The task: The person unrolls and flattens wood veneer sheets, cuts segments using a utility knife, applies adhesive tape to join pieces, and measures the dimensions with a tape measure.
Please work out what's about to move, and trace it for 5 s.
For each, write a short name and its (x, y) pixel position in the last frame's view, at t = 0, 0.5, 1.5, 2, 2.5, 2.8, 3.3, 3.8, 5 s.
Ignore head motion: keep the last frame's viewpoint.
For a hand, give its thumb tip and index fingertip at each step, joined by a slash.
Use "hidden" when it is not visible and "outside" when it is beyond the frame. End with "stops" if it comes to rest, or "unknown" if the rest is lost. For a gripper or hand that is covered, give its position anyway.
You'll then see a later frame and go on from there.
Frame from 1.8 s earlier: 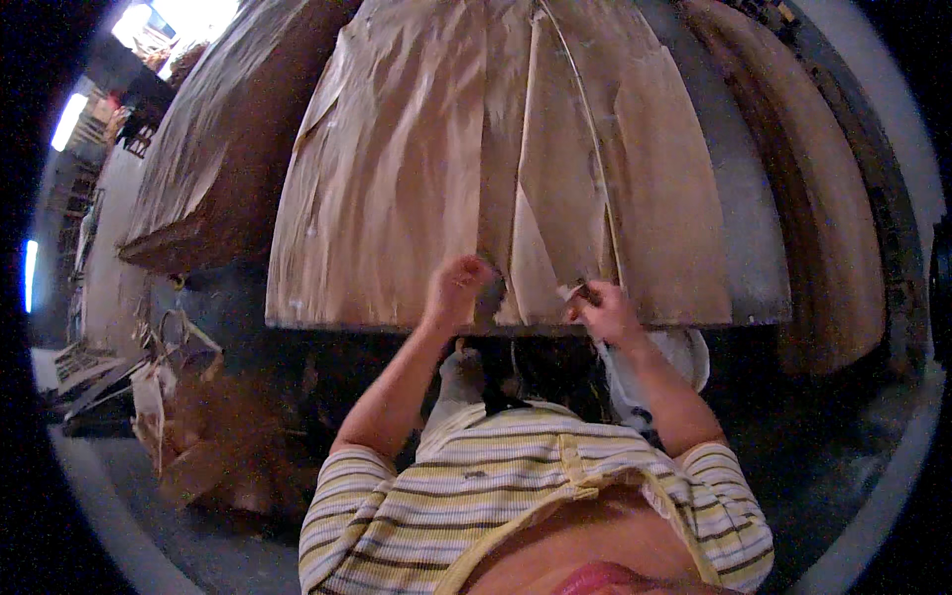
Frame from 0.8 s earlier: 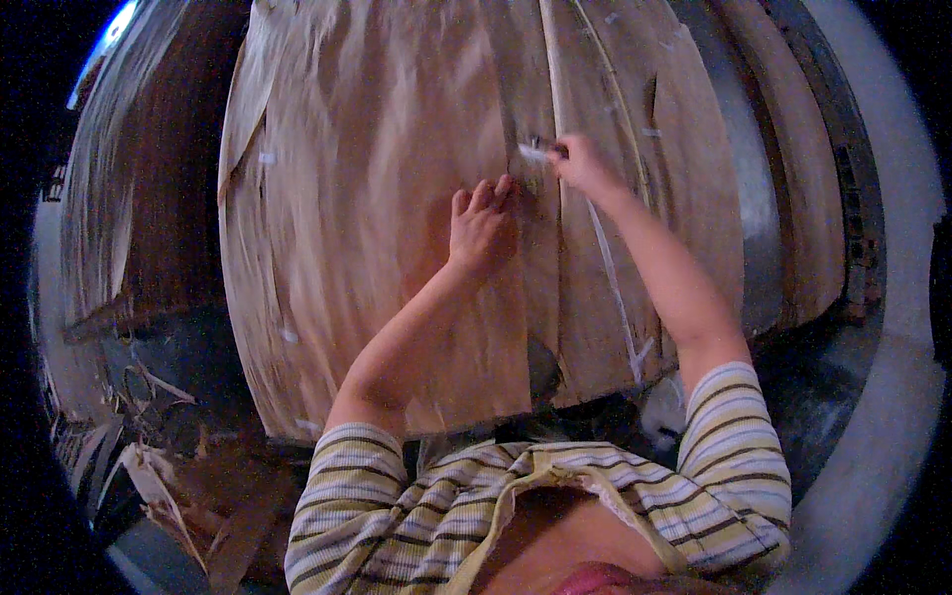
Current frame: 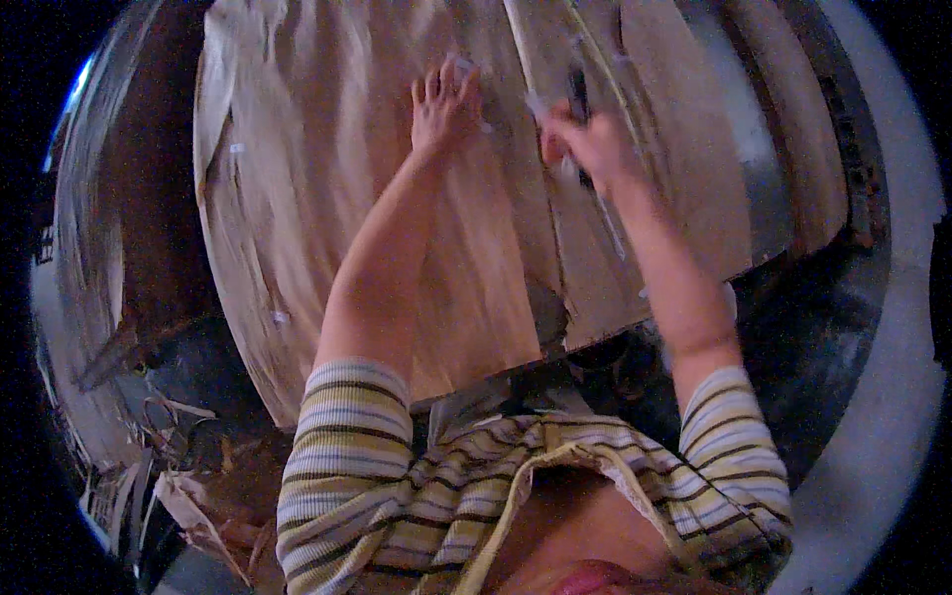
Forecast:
black utility knife: (582, 119) (461, 326) (184, 282) (127, 195) (192, 45) outside outside outside outside
white tape strip: (602, 208) (500, 305) (141, 358) (117, 238) (181, 40) outside outside outside outside
left hand: (475, 109)/(480, 82) (450, 367)/(444, 346) (116, 408)/(118, 402) (112, 234)/(115, 220) (178, 36)/(184, 34) outside outside outside outside
right hand: (548, 119)/(553, 132) (451, 343)/(448, 331) (178, 295)/(181, 296) (121, 206)/(122, 190) (176, 55)/(187, 52) outside outside outside outside

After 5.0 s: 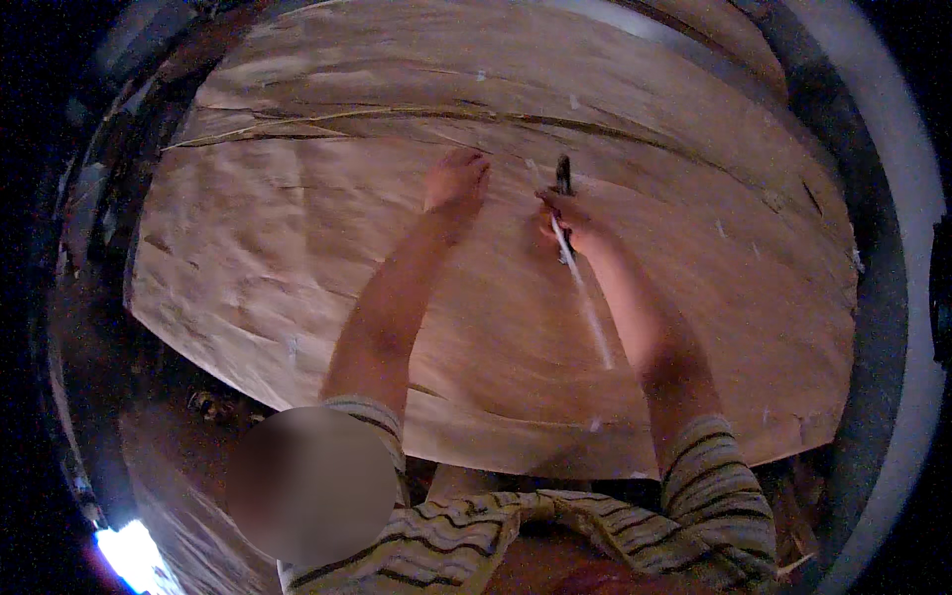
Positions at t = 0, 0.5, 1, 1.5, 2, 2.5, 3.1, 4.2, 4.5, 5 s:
black utility knife: (564, 201) (495, 164) (554, 178) (520, 163) (352, 149) (360, 133) (339, 192) (300, 70) (278, 117) (306, 125)
white tape strip: (582, 290) (484, 253) (519, 247) (515, 231) (351, 206) (362, 177) (329, 228) (295, 75) (277, 159) (285, 159)
left hand: (473, 167)/(474, 155) (465, 168)/(468, 145) (513, 188)/(524, 163) (425, 178)/(431, 153) (311, 153)/(311, 133) (324, 160)/(335, 141) (299, 169)/(303, 150) (244, 143)/(247, 127) (248, 140)/(252, 122) (253, 138)/(259, 121)
right hand: (536, 188)/(537, 198) (490, 174)/(493, 180) (534, 168)/(531, 176) (502, 159)/(501, 153) (338, 146)/(343, 151) (348, 144)/(355, 152) (323, 195)/(333, 193) (294, 83)/(301, 70) (268, 122)/(277, 118) (298, 139)/(299, 135)

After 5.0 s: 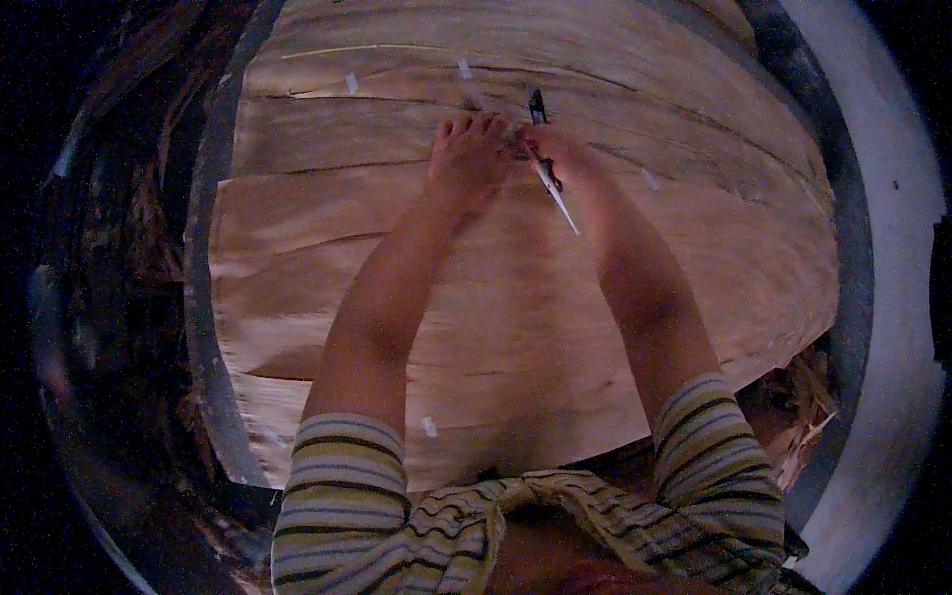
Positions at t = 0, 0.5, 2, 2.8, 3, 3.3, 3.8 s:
black utility knife: (543, 134) (550, 154) (545, 191) (462, 151) (443, 137) (404, 127) (470, 94)
white tape strip: (553, 189) (543, 185) (512, 206) (421, 132) (400, 120) (372, 137) (420, 83)
left hand: (516, 152)/(509, 121) (513, 158)/(510, 121) (421, 270)/(414, 249) (350, 145)/(337, 111) (354, 139)/(340, 110) (356, 147)/(354, 117) (304, 126)/(304, 100)
right hand: (528, 153)/(524, 146) (524, 164)/(524, 161) (520, 211)/(523, 199) (428, 143)/(430, 147) (408, 129)/(410, 135) (377, 133)/(387, 137) (430, 94)/(440, 94)

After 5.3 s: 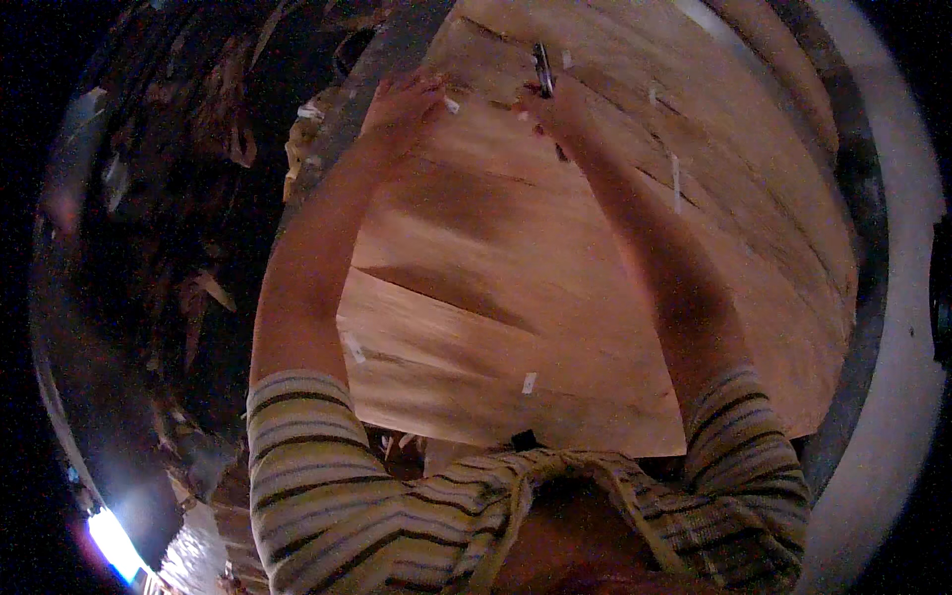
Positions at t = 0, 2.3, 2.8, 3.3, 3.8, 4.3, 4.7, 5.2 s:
black utility knife: (549, 92) (551, 231) (502, 176) (668, 383) (668, 436) (705, 441) (777, 404) (813, 337)
large taped veneer sheet: (625, 216) (625, 216) (625, 216) (625, 216) (625, 216) (625, 216) (625, 216) (804, 287)
left hand: (429, 110)/(439, 89) (453, 290)/(440, 246) (468, 202)/(463, 176) (512, 187)/(525, 173) (694, 300)/(707, 279) (704, 286)/(713, 273) (761, 273)/(766, 256) (791, 284)/(795, 266)
right hand: (511, 90)/(519, 97) (518, 219)/(522, 224) (490, 192)/(506, 205) (657, 377)/(654, 390) (669, 432)/(666, 435) (705, 440)/(703, 437) (777, 405)/(778, 400) (814, 338)/(820, 328)

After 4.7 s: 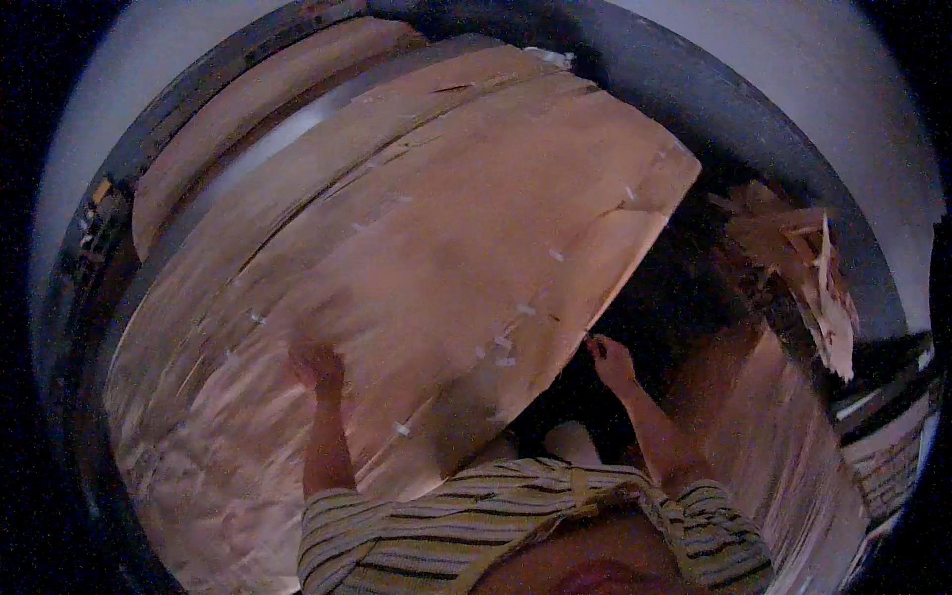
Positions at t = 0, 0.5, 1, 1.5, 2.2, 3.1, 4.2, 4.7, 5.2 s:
black utility knife: (595, 347) (559, 201) (561, 213) (537, 206) (506, 184) (638, 212) (726, 238) (729, 256) (743, 220)
large taped veneer sheet: (387, 268) (485, 183) (446, 164) (435, 154) (390, 163) (626, 163) stops
left hand: (330, 353)/(309, 342) (384, 284)/(356, 276) (385, 293)/(350, 284) (364, 277)/(341, 267) (337, 204)/(327, 199) (522, 157)/(514, 144) (709, 160)/(711, 158) (736, 188)/(735, 189) (806, 207)/(806, 210)
right hand: (594, 349)/(592, 340) (561, 199)/(550, 182) (553, 218)/(538, 199) (538, 210)/(521, 194) (506, 187)/(495, 173) (640, 216)/(636, 212) (720, 232)/(718, 236) (729, 256)/(725, 259) (743, 218)/(742, 219)

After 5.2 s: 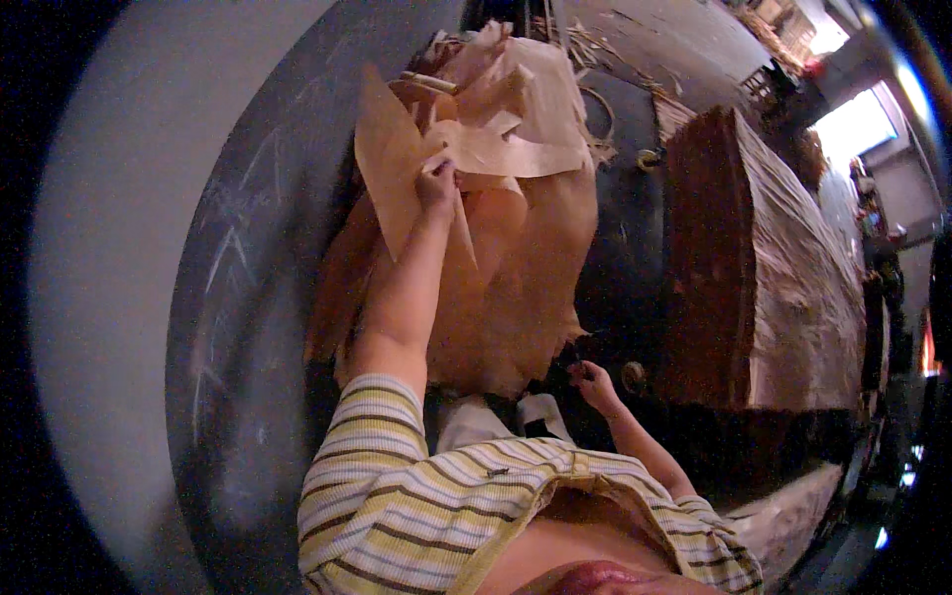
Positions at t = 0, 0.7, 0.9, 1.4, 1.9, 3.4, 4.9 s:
black utility knife: (577, 364) (715, 409) (709, 453) (632, 496) (601, 429) outside outside
short curled veneer scrap: (503, 153) (644, 338) (636, 381) (637, 450) hidden hidden hidden
long pointed veneer piece: (402, 186) (402, 186) (402, 186) (402, 186) (430, 228) (731, 556) outside
left hand: (456, 159)/(457, 159) (578, 400)/(575, 361) (624, 420)/(628, 371) (507, 392)/(505, 385) (428, 248)/(412, 245) (792, 542)/(798, 540) outside
right hand: (574, 367)/(572, 365) (688, 406)/(690, 391) (687, 453)/(695, 434) (637, 497)/(641, 494) (597, 434)/(604, 425) outside outside

